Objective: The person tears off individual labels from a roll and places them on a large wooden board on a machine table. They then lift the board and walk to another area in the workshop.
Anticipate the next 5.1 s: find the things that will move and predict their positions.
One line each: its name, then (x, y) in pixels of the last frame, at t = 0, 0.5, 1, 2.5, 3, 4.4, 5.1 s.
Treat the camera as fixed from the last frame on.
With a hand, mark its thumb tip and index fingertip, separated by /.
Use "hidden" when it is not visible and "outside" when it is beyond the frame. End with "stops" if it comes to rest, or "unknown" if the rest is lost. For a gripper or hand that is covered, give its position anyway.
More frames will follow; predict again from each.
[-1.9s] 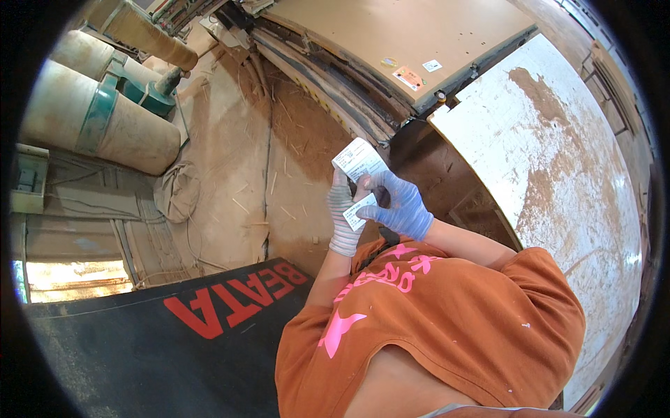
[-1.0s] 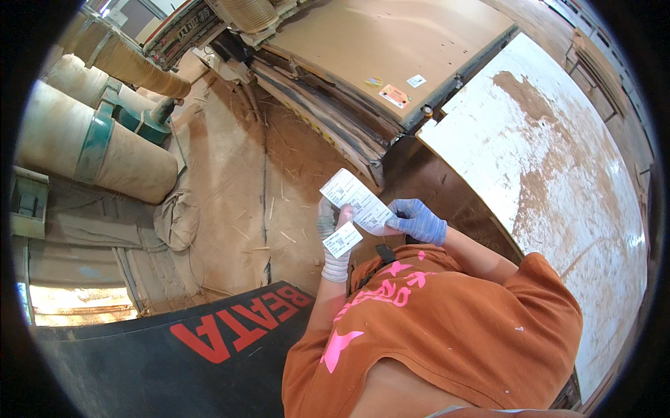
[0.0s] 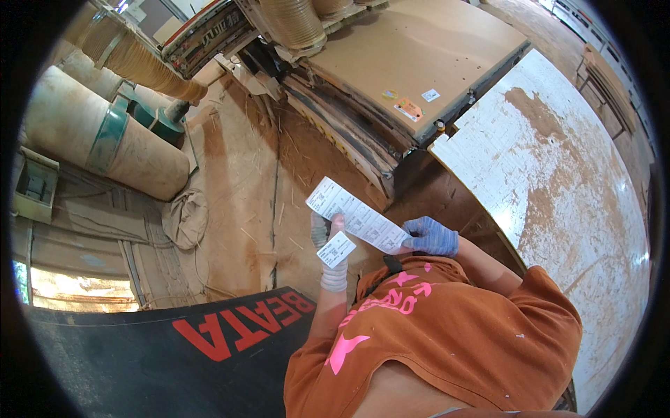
single white printed label: (336, 250) (334, 250) (331, 253) (330, 254) (329, 253) (324, 252) (323, 253)
left hand: (340, 215)/(325, 197) (337, 215)/(324, 198) (333, 218)/(321, 202) (330, 218)/(317, 203) (329, 217)/(316, 202) (323, 218)/(307, 204) (317, 221)/(310, 211)
right hand: (404, 244)/(402, 243) (407, 245)/(404, 243) (408, 243)/(403, 241) (410, 243)/(409, 242) (410, 240)/(406, 241) (423, 209)/(422, 209) (434, 189)/(433, 188)

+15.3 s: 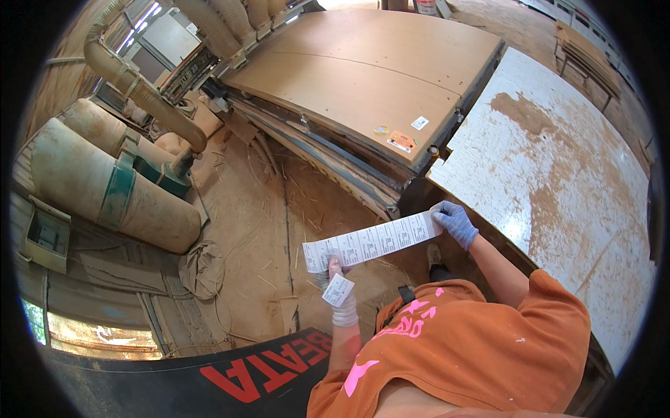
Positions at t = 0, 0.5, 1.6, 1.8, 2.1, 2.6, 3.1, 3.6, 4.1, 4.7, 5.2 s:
strip of white printed labels: (373, 241) (360, 253) (385, 193) (387, 191) (385, 190) (387, 189) (389, 185) (387, 189) (385, 190) stops
single white printed label: (338, 291) (361, 288) (388, 226) (389, 224) (389, 222) (391, 221) (394, 217) (393, 221) (392, 224) (391, 225) (390, 229)
left hand: (333, 259)/(328, 249) (362, 258)/(357, 250) (384, 198)/(379, 193) (384, 195)/(379, 192) (383, 195)/(380, 192) (386, 193)/(381, 190) (390, 189)/(386, 185) (386, 193)/(386, 189) (386, 196)/(380, 191) stops
right hand: (434, 215)/(431, 214) (449, 210)/(449, 204) (435, 191)/(430, 179) (435, 191)/(429, 181) stops

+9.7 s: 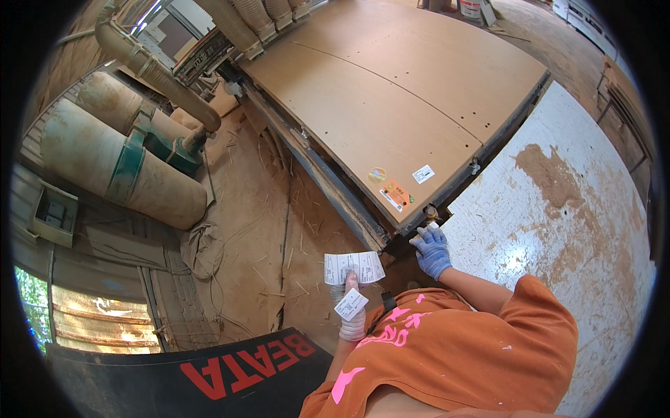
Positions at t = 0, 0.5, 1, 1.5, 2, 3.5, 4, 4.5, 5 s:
strip of white printed labels: (354, 268) (354, 267) (350, 269) (324, 266) (245, 250) (223, 144) (215, 132) (212, 120) (212, 109)
single white printed label: (351, 304) (352, 304) (347, 305) (321, 300) (243, 280) (219, 161) (210, 146) (206, 130) (205, 116)
single white printed label: hidden hidden hidden hidden hidden hidden hidden (220, 103) (262, 73)
left hand: (352, 274)/(351, 266) (352, 274)/(351, 265) (347, 275)/(347, 267) (320, 272)/(323, 265) (241, 255)/(245, 250) (219, 146)/(224, 144) (214, 134)/(218, 133) (206, 120)/(211, 122) (205, 109)/(210, 113)

